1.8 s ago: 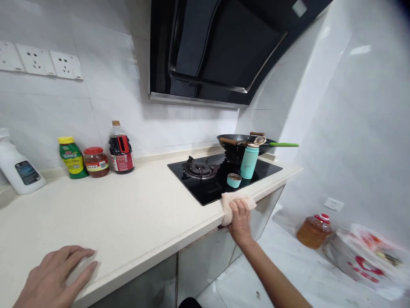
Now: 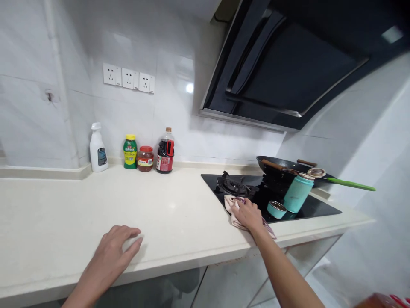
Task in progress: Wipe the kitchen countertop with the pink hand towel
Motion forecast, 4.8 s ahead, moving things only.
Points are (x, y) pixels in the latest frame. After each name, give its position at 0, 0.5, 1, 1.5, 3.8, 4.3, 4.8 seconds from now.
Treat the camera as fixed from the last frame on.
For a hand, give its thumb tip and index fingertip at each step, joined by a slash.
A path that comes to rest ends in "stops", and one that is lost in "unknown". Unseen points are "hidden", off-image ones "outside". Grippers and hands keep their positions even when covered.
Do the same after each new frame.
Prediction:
pink hand towel: (243, 216) (206, 212) (247, 236) (214, 239) (203, 199) (137, 248) (221, 219)
left hand: (140, 240)/(140, 237) (138, 240)/(138, 237) (138, 240)/(139, 237) (136, 242)/(139, 237) (60, 259)/(71, 242) (56, 248)/(63, 237) (56, 246)/(60, 239)
right hand: (233, 205)/(233, 200) (197, 213)/(196, 205) (253, 240)/(247, 233) (215, 244)/(211, 233) (195, 198)/(194, 192) (125, 254)/(122, 236) (217, 222)/(214, 212)

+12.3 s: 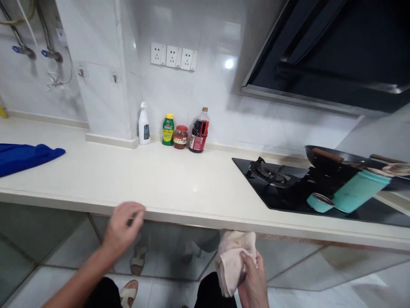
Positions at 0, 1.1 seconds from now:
pink hand towel: (234, 258) (218, 219)
left hand: (142, 210)/(146, 210) (220, 204)/(221, 187)
right hand: (242, 247)/(244, 244) (254, 202)/(251, 200)

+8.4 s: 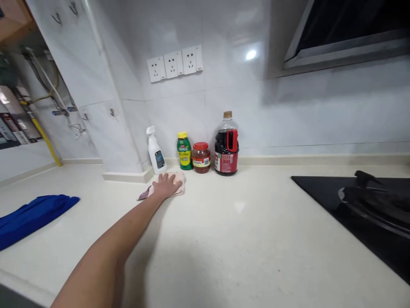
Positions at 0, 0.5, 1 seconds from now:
pink hand towel: (167, 187) (230, 187) (307, 210)
left hand: (181, 181)/(176, 177) (250, 187)/(239, 178) (359, 222)/(324, 199)

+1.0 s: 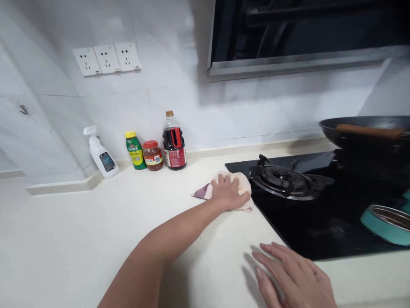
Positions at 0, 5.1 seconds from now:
pink hand towel: (227, 191) outside
left hand: (250, 193)/(238, 180) outside

